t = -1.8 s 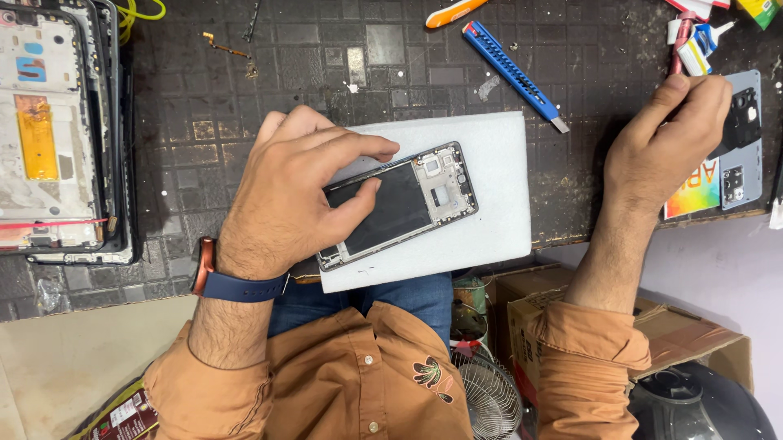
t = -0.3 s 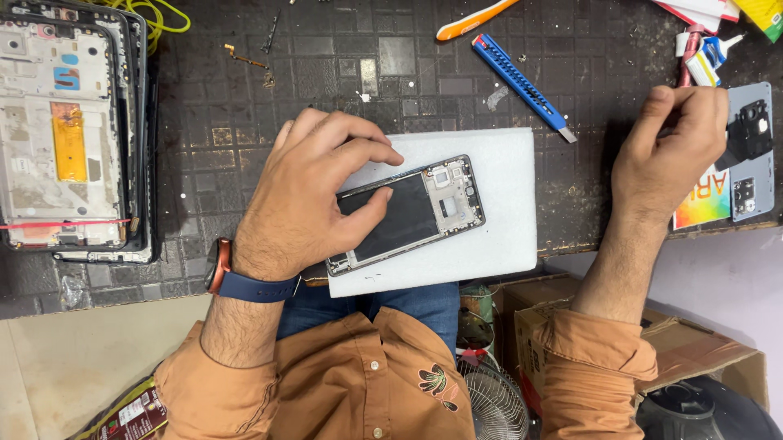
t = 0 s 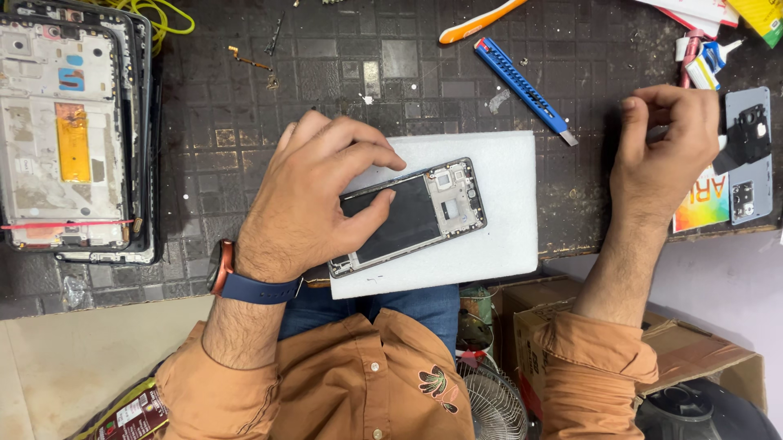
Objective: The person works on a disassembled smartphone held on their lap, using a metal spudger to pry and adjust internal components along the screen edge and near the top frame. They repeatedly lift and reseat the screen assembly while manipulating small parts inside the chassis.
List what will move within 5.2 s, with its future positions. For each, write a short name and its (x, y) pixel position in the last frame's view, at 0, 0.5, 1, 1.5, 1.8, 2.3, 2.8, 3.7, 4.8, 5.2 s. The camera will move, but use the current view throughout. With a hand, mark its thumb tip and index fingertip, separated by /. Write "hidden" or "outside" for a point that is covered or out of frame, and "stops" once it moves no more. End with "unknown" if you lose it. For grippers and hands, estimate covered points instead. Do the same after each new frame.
left hand: (387, 195)/(392, 168) (383, 194)/(388, 170) (387, 192)/(392, 173) (384, 197)/(389, 177) (383, 199)/(389, 178) (383, 197)/(390, 177) (381, 196)/(392, 184) (378, 192)/(388, 178) stops
right hand: (637, 102)/(641, 108) (651, 120)/(644, 105) (653, 106)/(646, 98) (650, 109)/(642, 111) (654, 105)/(646, 113) (689, 118)/(678, 118) outside/(766, 143) outside outside outside

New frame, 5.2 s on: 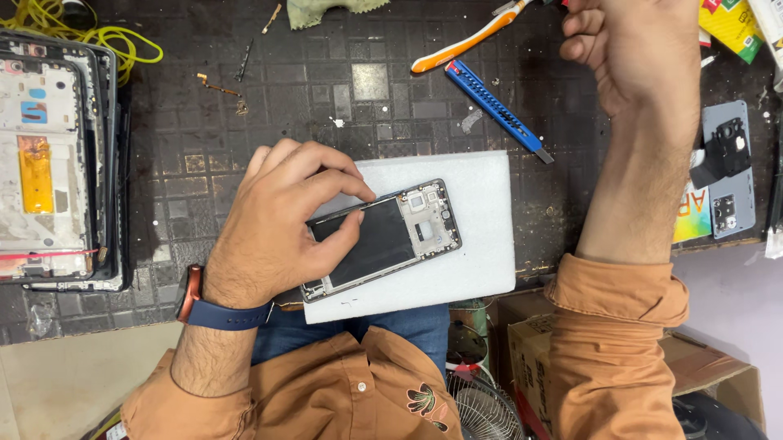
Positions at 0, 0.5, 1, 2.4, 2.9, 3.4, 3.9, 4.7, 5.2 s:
long metal tweezers (spudger): hidden hidden (608, 213) (493, 211) (491, 218) (492, 222) (478, 254) (492, 239) (491, 240)
left hand: (354, 217)/(360, 200) (363, 224)/(365, 198) (367, 228)/(371, 190) (386, 219)/(398, 198) (386, 217)/(394, 201) (384, 216)/(396, 200) (383, 215)/(394, 201) (383, 222)/(401, 213) (384, 220)/(397, 212)
right hand: outside (623, 36)/(629, 36) (557, 186)/(542, 187) (451, 203)/(455, 199) (444, 209)/(450, 206) (446, 213)/(456, 200) (439, 234)/(450, 223) (453, 231)/(459, 223) (447, 232)/(453, 224)

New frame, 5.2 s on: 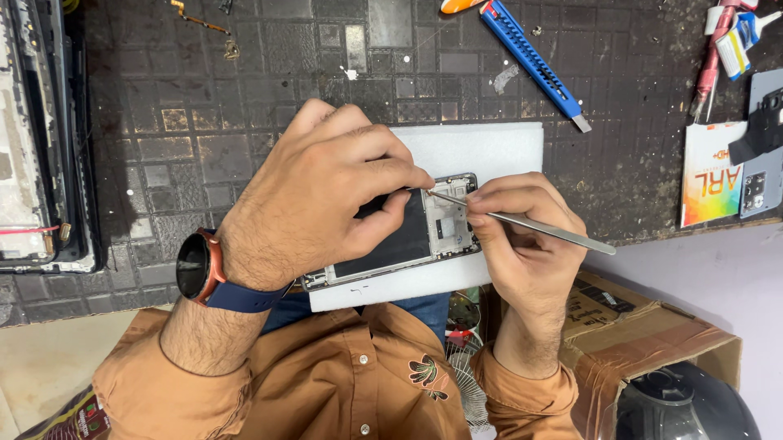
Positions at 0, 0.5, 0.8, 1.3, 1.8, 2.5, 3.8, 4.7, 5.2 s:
long metal tweezers (spudger): (521, 221) (514, 231) (511, 236) (523, 230) stops

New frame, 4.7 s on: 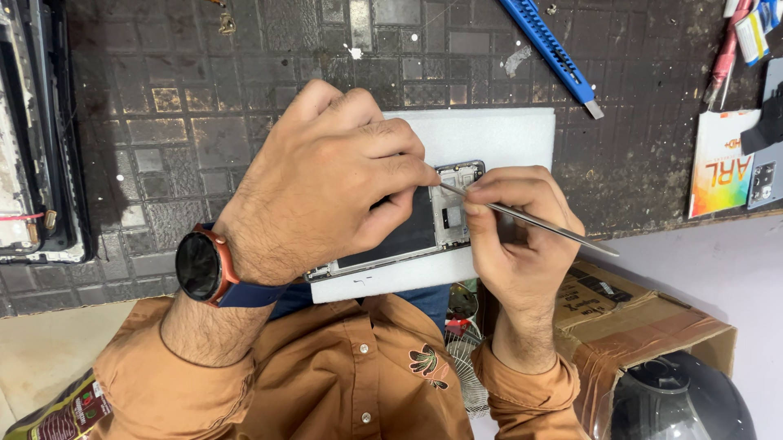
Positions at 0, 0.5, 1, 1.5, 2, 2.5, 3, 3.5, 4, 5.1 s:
left hand: (408, 188)/(424, 179) (408, 186)/(421, 179) (408, 182)/(419, 163) (398, 183)/(401, 163) (398, 182)/(388, 168) (395, 184)/(384, 169) (393, 182)/(384, 162) (394, 183)/(395, 165) (393, 183)/(403, 155) (394, 183)/(407, 163)

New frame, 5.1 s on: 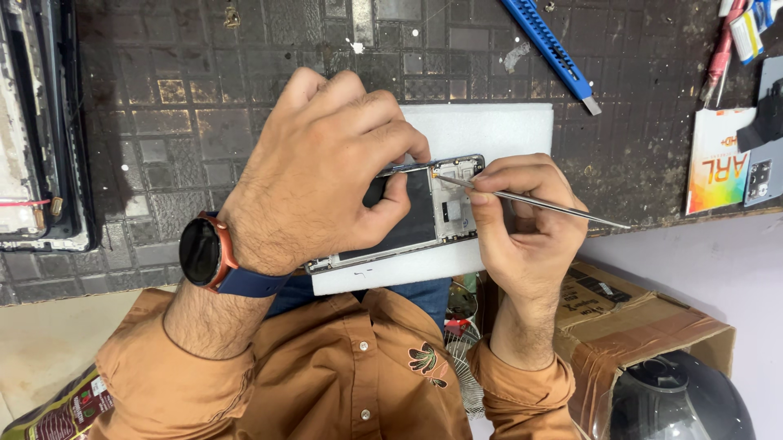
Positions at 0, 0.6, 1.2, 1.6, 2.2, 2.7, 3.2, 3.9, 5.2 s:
long metal tweezers (spudger): (532, 202) (530, 196) (564, 173) (553, 129) (546, 146) (546, 151) stops
left hand: (397, 175)/(410, 155) (398, 178)/(408, 157) (399, 182)/(405, 161) (409, 180)/(409, 161) (415, 179)/(412, 160) (417, 181)/(414, 159) (416, 182)/(412, 160) (415, 177)/(418, 161) (413, 177)/(413, 158)
right hand: (472, 187)/(486, 184) (473, 182)/(486, 176) (503, 167)/(511, 163) (482, 152)/(493, 140) (462, 161)/(480, 152) (460, 163)/(471, 163) (460, 163)/(473, 161) (459, 161)/(471, 164) (452, 163)/(466, 160)

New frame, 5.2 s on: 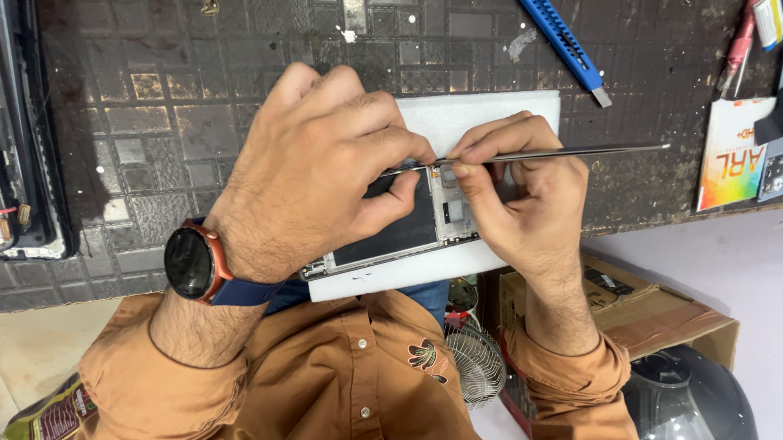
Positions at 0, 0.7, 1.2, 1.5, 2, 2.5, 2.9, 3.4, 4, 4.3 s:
long metal tweezers (spudger): (554, 153) (552, 154) (554, 153) (552, 154) (568, 144) (551, 155) (548, 164) (556, 148) stops

